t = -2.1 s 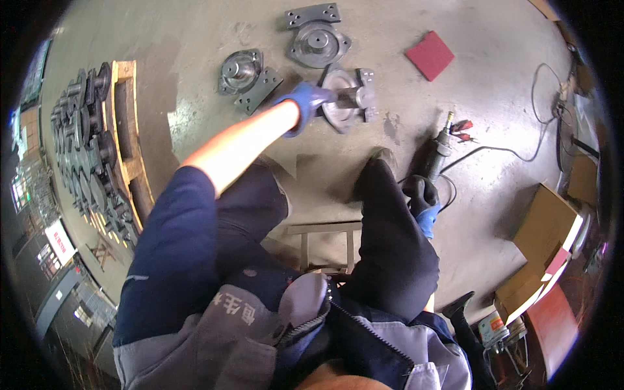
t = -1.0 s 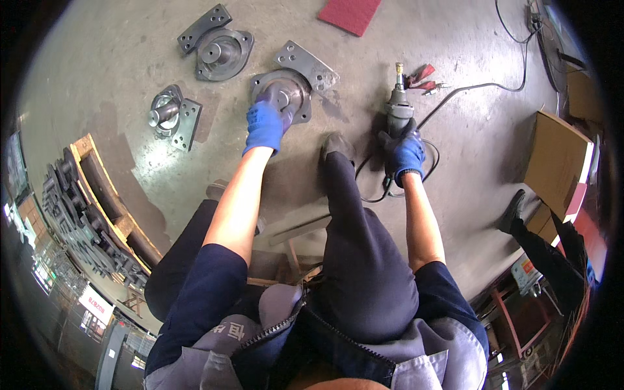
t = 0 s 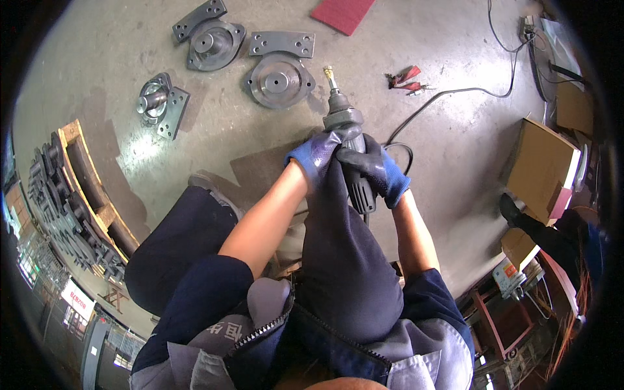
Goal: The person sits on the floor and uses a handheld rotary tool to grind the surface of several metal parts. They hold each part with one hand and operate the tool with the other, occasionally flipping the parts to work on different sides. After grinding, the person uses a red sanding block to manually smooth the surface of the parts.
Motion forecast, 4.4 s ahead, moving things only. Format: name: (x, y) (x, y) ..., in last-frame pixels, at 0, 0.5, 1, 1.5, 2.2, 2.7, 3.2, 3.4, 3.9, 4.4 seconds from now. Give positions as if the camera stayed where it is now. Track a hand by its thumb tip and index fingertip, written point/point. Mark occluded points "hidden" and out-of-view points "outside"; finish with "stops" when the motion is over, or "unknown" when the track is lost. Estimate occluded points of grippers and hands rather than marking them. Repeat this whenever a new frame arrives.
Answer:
gray corded rotary grinder: (349, 142) (338, 140) (334, 139) (316, 152) (308, 150) (312, 145) (314, 144) (314, 145) (315, 137) (320, 133)
left hand: (356, 126)/(361, 140) (332, 112)/(346, 119) (317, 110)/(349, 110) (314, 123)/(327, 137) (305, 119)/(320, 129) (308, 114)/(325, 124) (309, 113)/(326, 125) (308, 115)/(325, 126) (311, 106)/(330, 115) (315, 104)/(332, 109)
right hand: (344, 154)/(346, 144) (374, 149)/(344, 158) (367, 180)/(341, 175) (333, 181)/(323, 180) (308, 189)/(318, 183) (320, 170)/(317, 174) (319, 170)/(316, 176) (317, 179)/(319, 179) (322, 161)/(315, 169) (329, 156)/(320, 163)

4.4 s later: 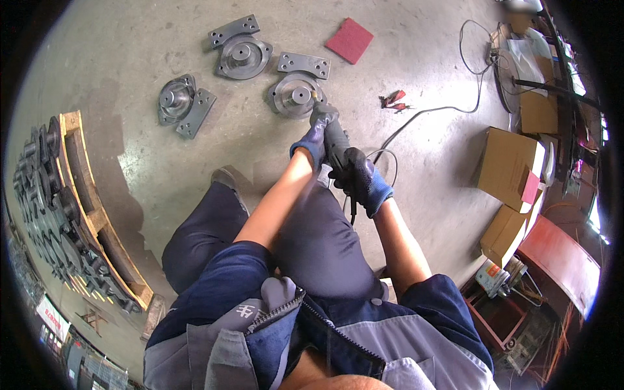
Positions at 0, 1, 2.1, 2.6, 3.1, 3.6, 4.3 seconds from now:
gray corded rotary grinder: (333, 138) (334, 135) (330, 147) (335, 141) (340, 133) (341, 127) (340, 142)
left hand: (330, 115)/(339, 122) (328, 110)/(336, 119) (328, 121)/(335, 131) (331, 114)/(340, 122) (335, 108)/(345, 118) (331, 102)/(343, 112) (330, 116)/(342, 127)
right hand: (347, 152)/(337, 161) (352, 147)/(342, 158) (339, 166)/(333, 169) (344, 154)/(338, 162) (358, 140)/(346, 151) (353, 151)/(352, 144) (361, 152)/(349, 164)

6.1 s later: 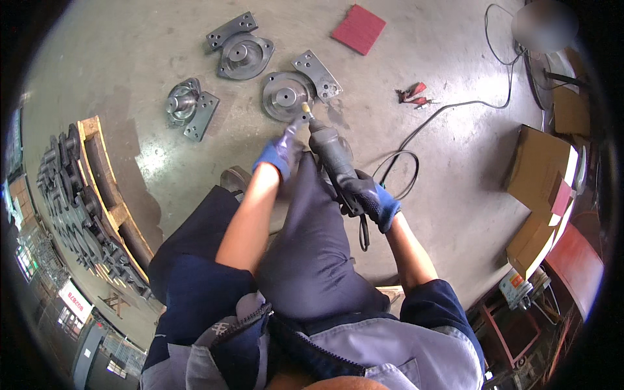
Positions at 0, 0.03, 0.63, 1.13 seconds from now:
gray corded rotary grinder: (333, 159) (332, 158) (346, 154) (330, 163)
left hand: (299, 118)/(300, 124) (304, 119)/(317, 128) (298, 111)/(282, 88) (291, 113)/(274, 95)
right hand: (342, 179)/(339, 178) (339, 177)/(336, 176) (357, 178)/(354, 180) (340, 183)/(339, 185)

